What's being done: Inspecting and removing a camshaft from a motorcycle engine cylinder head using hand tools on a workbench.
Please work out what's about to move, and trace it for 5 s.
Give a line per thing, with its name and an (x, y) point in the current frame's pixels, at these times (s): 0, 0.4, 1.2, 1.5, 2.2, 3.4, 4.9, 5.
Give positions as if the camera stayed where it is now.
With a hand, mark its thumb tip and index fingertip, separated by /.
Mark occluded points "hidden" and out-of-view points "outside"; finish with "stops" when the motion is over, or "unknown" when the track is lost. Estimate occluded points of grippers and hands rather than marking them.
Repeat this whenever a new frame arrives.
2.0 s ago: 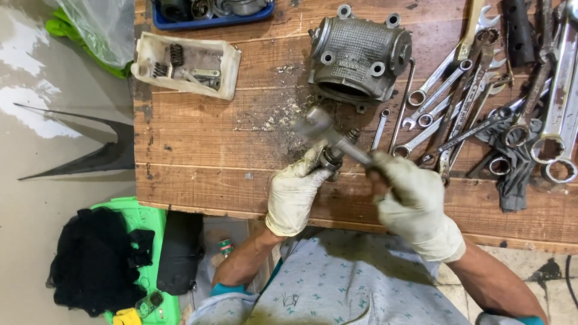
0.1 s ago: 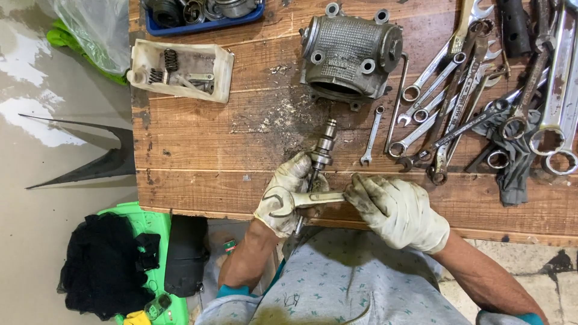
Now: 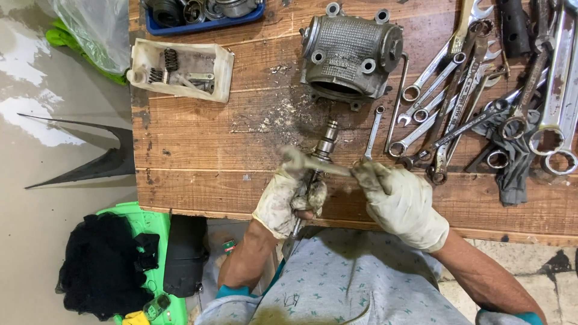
steel camshaft with bearing: (327, 142) (324, 142) (324, 158) (318, 156) (323, 144) (326, 141) (331, 157) (332, 158)
silver combination wrench: (332, 168) (326, 187) (324, 194) (324, 205) (325, 200) (347, 172) (367, 149) (365, 151)
long thin steel bolt: (303, 211) (301, 211) (296, 225) hidden hidden hidden hidden hidden
left hand: (295, 165)/(334, 186) (303, 163)/(337, 176) (305, 162)/(327, 156) (307, 163)/(324, 150) (318, 162)/(308, 132) (323, 169)/(309, 146) (330, 175)/(312, 156) (330, 174)/(311, 157)
right hand: (366, 195)/(365, 179) (364, 183)/(366, 173) (364, 216)/(351, 191) (361, 227)/(349, 199) (359, 226)/(352, 196) (367, 192)/(367, 177) (379, 175)/(389, 161) (377, 176)/(387, 161)

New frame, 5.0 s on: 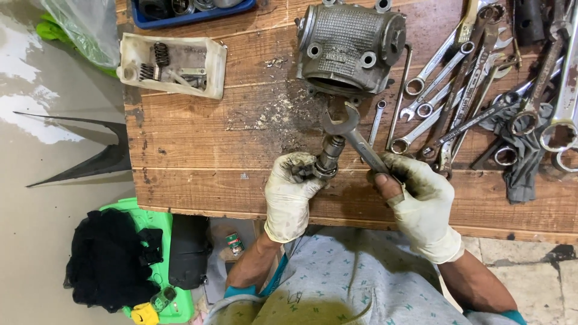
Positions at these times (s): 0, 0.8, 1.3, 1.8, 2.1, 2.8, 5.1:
steel camshaft with bearing: (330, 156) (328, 168) (331, 177) (327, 175) (325, 157) (321, 157) (334, 154)
silver combination wrench: (364, 149) (363, 168) (371, 174) (369, 173) (363, 165) (339, 150) (333, 205)
left hand: (328, 174)/(308, 155) (330, 178)/(326, 168) (333, 184)/(331, 170) (327, 177)/(323, 162) (325, 173)/(318, 156) (319, 181)/(317, 172) (324, 185)/(329, 166)
right hand: (377, 175)/(388, 159) (377, 180)/(383, 171) (383, 187)/(391, 177) (381, 187)/(388, 177) (370, 183)/(378, 173) (331, 173)/(339, 171) (357, 187)/(371, 181)

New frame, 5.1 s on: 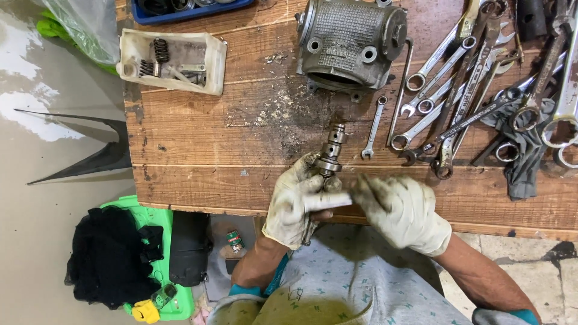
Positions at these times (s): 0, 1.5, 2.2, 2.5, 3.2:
steel camshaft with bearing: (332, 149) (338, 133) (359, 149) (361, 156) (361, 146)
silver combination wrench: (331, 200) (509, 62) (489, 73) stops
long thin steel bolt: (312, 224) (317, 205) (336, 189) stops
left hand: (322, 180)/(327, 162) (331, 160)/(331, 144) (345, 170)/(344, 145) (339, 178)/(335, 137) (341, 165)/(329, 124)
right hand: (354, 182)/(369, 176) (507, 117)/(518, 84) (358, 156)/(373, 113) (351, 174)/(360, 127) (344, 179)/(352, 145)

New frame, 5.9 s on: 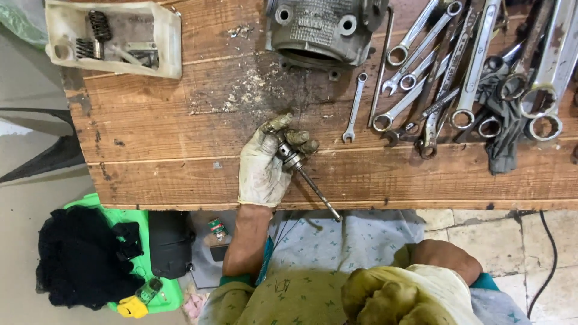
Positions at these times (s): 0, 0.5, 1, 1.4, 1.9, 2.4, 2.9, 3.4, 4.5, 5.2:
steel camshaft with bearing: (285, 152) (286, 153) (283, 151) (293, 120) (283, 109) (269, 112) (264, 112) (264, 111) (259, 114) (265, 111)
long thin steel bolt: (320, 194) (320, 195) (321, 195) (339, 163) (334, 149) (329, 147) (322, 147) (322, 147) (314, 143) (318, 140)
left hand: (277, 130)/(284, 118) (277, 131)/(286, 119) (268, 133)/(283, 112) (270, 100)/(282, 73) (260, 93)/(270, 72) (245, 97)/(255, 77) (240, 98)/(252, 79) (242, 97)/(251, 82) (234, 98)/(243, 84) (236, 96)/(245, 83)

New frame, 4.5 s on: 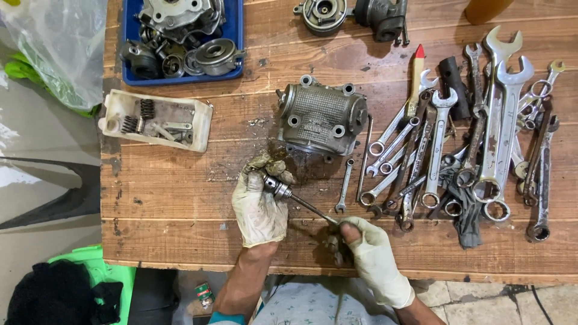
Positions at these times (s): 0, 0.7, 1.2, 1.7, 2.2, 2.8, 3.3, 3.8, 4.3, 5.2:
steel camshaft with bearing: (274, 185) (278, 183) (276, 186) (275, 186) (278, 189) (280, 192) (280, 192) (283, 194) (280, 193) (279, 190)
long thin steel bolt: (315, 210) (319, 209) (321, 213) (322, 214) (322, 214) (323, 218) (322, 220) (324, 220) (329, 216) (324, 213)
right hand: (343, 228)/(335, 228) (349, 236)/(349, 223) (346, 237)/(350, 222) (349, 236)/(346, 218) (351, 234)/(345, 218) (358, 234)/(347, 249) (356, 240)/(342, 247) (354, 237)/(352, 242) (352, 240)/(355, 225) (353, 241)/(359, 225)

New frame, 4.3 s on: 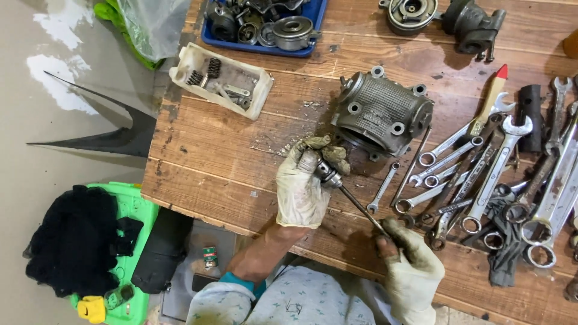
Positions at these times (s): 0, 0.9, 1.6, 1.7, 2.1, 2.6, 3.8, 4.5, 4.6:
right hand: (380, 238)/(387, 225) (381, 239)/(391, 226) (384, 237)/(384, 231) (381, 237)/(392, 227) (381, 239)/(387, 228) (384, 240)/(383, 235) (382, 243)/(380, 235) (378, 245)/(380, 243) (377, 245)/(379, 235)

